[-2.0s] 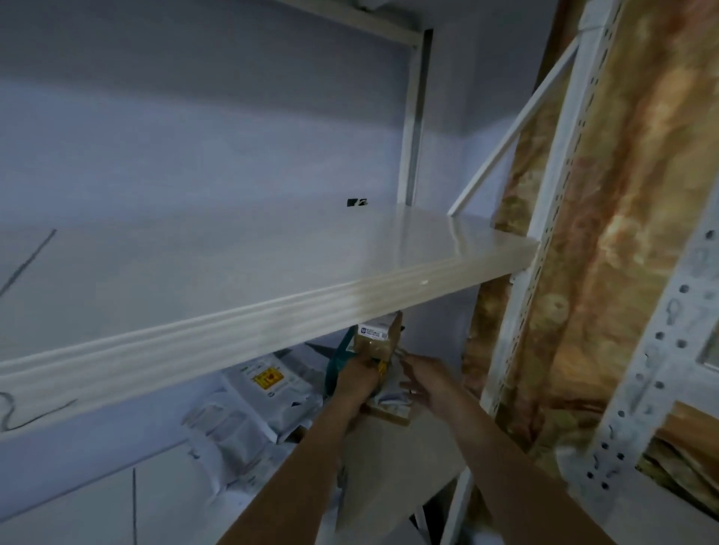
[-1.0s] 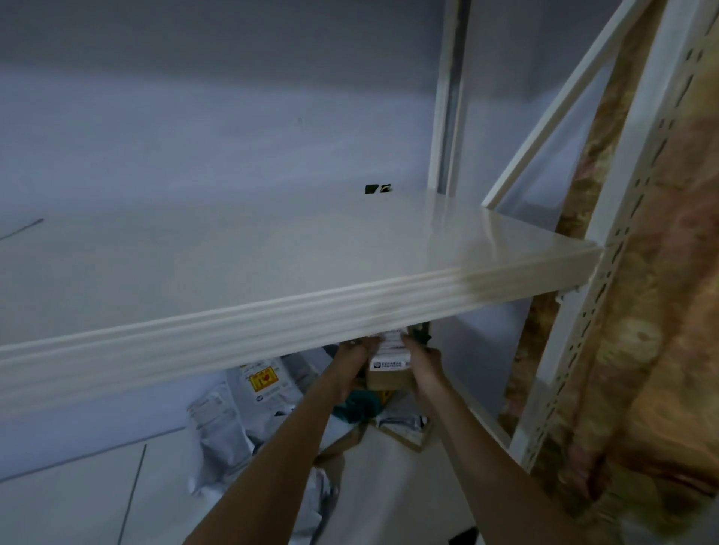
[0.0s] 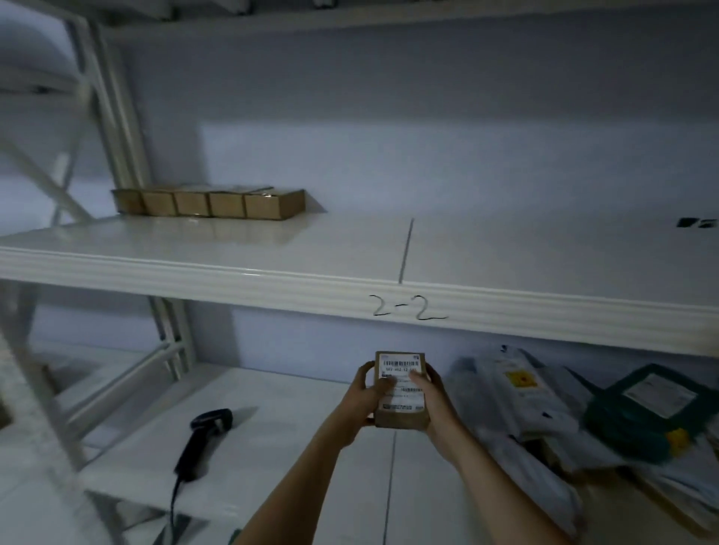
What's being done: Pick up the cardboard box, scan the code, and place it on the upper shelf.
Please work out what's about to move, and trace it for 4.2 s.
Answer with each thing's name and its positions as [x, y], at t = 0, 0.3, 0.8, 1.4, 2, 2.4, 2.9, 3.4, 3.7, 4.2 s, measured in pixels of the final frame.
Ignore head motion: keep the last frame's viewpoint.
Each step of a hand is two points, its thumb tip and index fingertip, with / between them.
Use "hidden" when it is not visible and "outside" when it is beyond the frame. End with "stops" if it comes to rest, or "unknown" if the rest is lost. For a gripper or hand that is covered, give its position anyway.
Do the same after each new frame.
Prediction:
small cardboard box with white label: [401, 389] [316, 394] [272, 390] [261, 395] [273, 397] [279, 392] [282, 403] [284, 406] [284, 408] [273, 427]
black corded barcode scanner: [202, 439] [202, 439] [202, 439] [194, 435] [198, 392] [221, 387] [216, 394] [208, 394] [207, 393] [194, 435]
left hand: [393, 375]/[383, 364] [305, 379]/[299, 370] [209, 400]/[206, 395] [202, 440]/[192, 445] [210, 403]/[214, 390] [233, 394]/[231, 398] [232, 402]/[226, 407] [225, 402]/[220, 407] [224, 401]/[219, 405] [202, 443]/[198, 448]
right hand: [405, 375]/[407, 366] [313, 381]/[326, 370] [270, 378]/[287, 376] [268, 390]/[273, 389] [260, 406]/[293, 389] [266, 407]/[301, 381] [270, 418]/[303, 394] [270, 418]/[303, 396] [271, 420]/[304, 399] [272, 417]/[304, 424]

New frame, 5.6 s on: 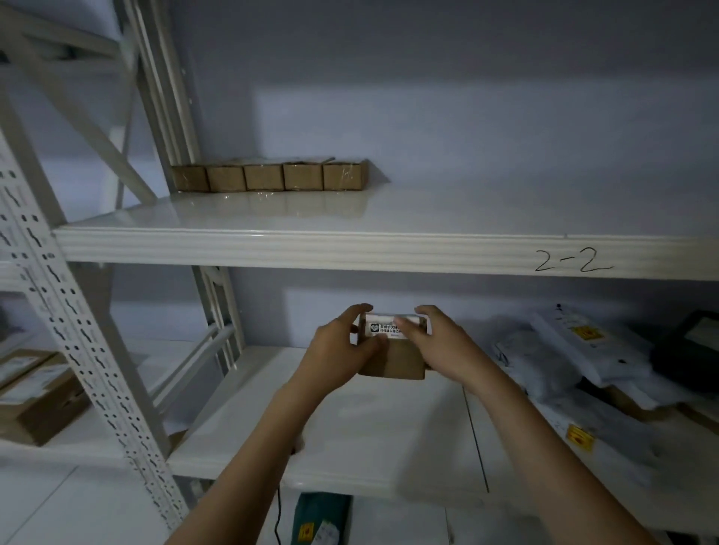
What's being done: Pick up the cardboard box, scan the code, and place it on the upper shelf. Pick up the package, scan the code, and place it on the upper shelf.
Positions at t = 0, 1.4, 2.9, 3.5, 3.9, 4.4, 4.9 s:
small cardboard box with white label: [392, 345] [399, 186] [388, 169] stops
left hand: [380, 333]/[371, 304] [368, 162]/[382, 146] [367, 156]/[371, 137] [522, 166]/[553, 151] outside [689, 375]/[698, 387] [577, 349]/[571, 355]
right hand: [396, 314]/[407, 309] [412, 165]/[411, 154] [392, 164]/[394, 143] [579, 181]/[564, 151] outside outside [651, 347]/[647, 353]

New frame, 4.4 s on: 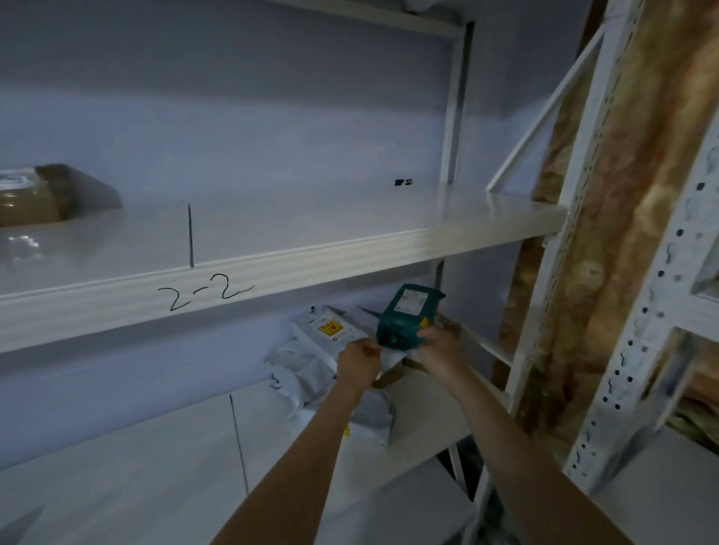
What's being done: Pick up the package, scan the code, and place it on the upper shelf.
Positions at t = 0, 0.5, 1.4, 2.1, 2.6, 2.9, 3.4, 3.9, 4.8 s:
black corded barcode scanner: outside outside outside outside outside outside outside outside [10, 480]
gray mailer package with yellow sticker: [334, 336] [334, 336] [324, 355] [147, 436] [78, 468] [62, 470] [71, 472] [102, 474] [125, 452]
left hand: [374, 351]/[382, 357] [317, 350]/[317, 355] [319, 360]/[314, 357] [126, 454]/[127, 452] outside outside outside outside [39, 474]/[37, 482]
right hand: [422, 345]/[413, 340] [366, 329]/[363, 335] [322, 341]/[315, 351] [154, 425]/[150, 433] [75, 471]/[78, 467] [60, 466]/[59, 462] [74, 459]/[76, 461] [94, 489]/[126, 468] [113, 469]/[146, 445]

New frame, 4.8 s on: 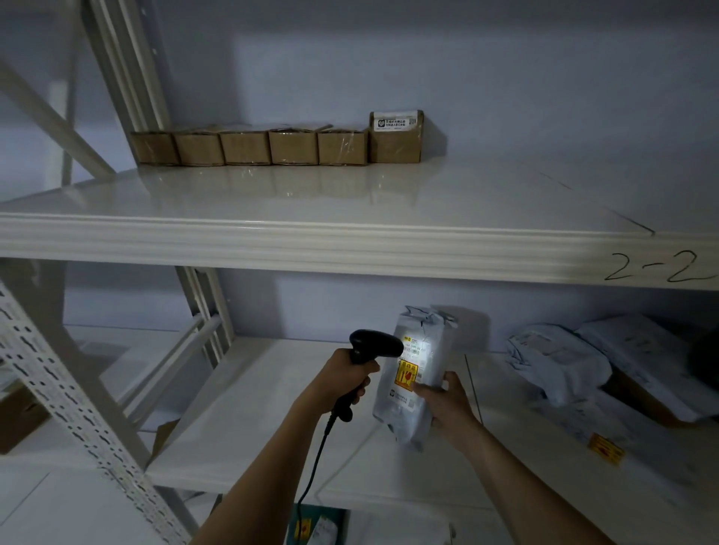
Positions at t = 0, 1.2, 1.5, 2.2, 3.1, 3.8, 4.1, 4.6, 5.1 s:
black corded barcode scanner: [362, 364] [316, 407] [307, 418] [308, 411] stops
gray mailer package with yellow sticker: [413, 375] [416, 395] [414, 412] [409, 382] [481, 246] [468, 192] [456, 183] [441, 174] [440, 171]
left hand: [376, 368]/[373, 373] [321, 413]/[316, 418] [311, 421]/[299, 421] [391, 385]/[387, 370] unknown
right hand: [409, 386]/[428, 377] [417, 385]/[415, 387] [414, 396]/[405, 396] [436, 388]/[421, 377] unknown

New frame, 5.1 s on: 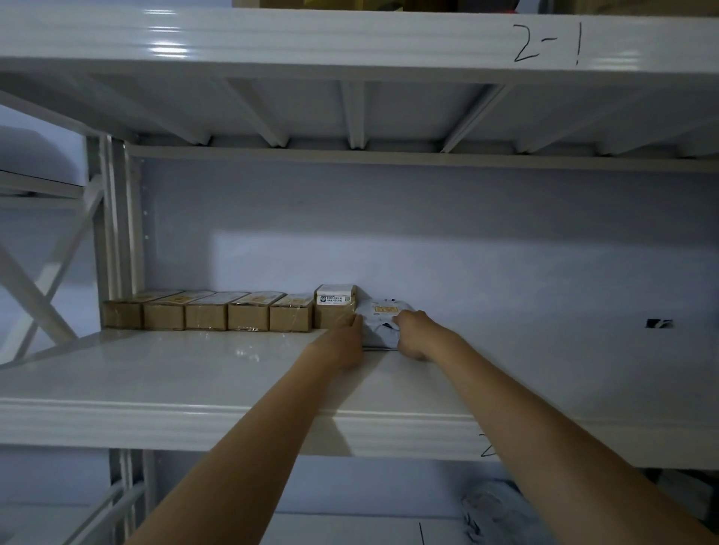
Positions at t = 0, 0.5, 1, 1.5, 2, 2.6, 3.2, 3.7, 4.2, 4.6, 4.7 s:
green mailer package with white label: [681, 494] [681, 494] [681, 494] [681, 494] [681, 494] [666, 519] [659, 540] outside outside outside outside
left hand: [350, 342]/[351, 309] [363, 334]/[358, 303] [584, 441]/[577, 399] outside [598, 544]/outside [669, 512]/[653, 495] [669, 517]/[658, 514] [626, 536]/[604, 527] outside outside outside
right hand: [393, 335]/[403, 328] [398, 338]/[411, 301] [592, 442]/[596, 385] outside outside outside [715, 527]/[713, 527] [632, 531]/[613, 526] outside outside outside

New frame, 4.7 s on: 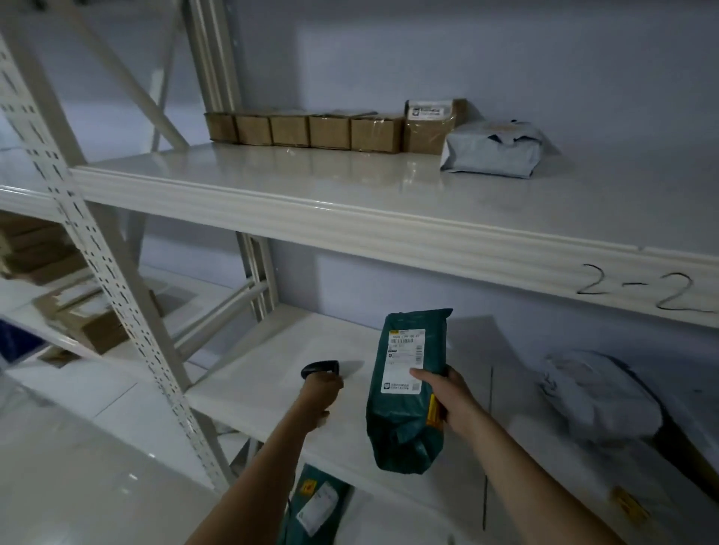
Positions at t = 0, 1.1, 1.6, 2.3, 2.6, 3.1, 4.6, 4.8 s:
black corded barcode scanner: [318, 380] [327, 366] [362, 333] [376, 336] [353, 364] [336, 388] [270, 473] [270, 473]
green mailer package with white label: [409, 389] [391, 381] [411, 360] [415, 371] [417, 384] [418, 410] [397, 490] outside
left hand: [343, 382]/[343, 385] [329, 372]/[330, 371] [372, 337]/[366, 341] [382, 341]/[380, 342] [353, 374]/[352, 367] [333, 386]/[327, 395] [395, 361]/[405, 345] [387, 425]/[395, 368]
right hand: [407, 372]/[417, 367] [399, 388]/[411, 384] [415, 370]/[438, 365] [418, 373]/[444, 367] [428, 382]/[446, 381] [442, 402]/[446, 404] [446, 414]/[475, 369] [448, 458]/[492, 397]

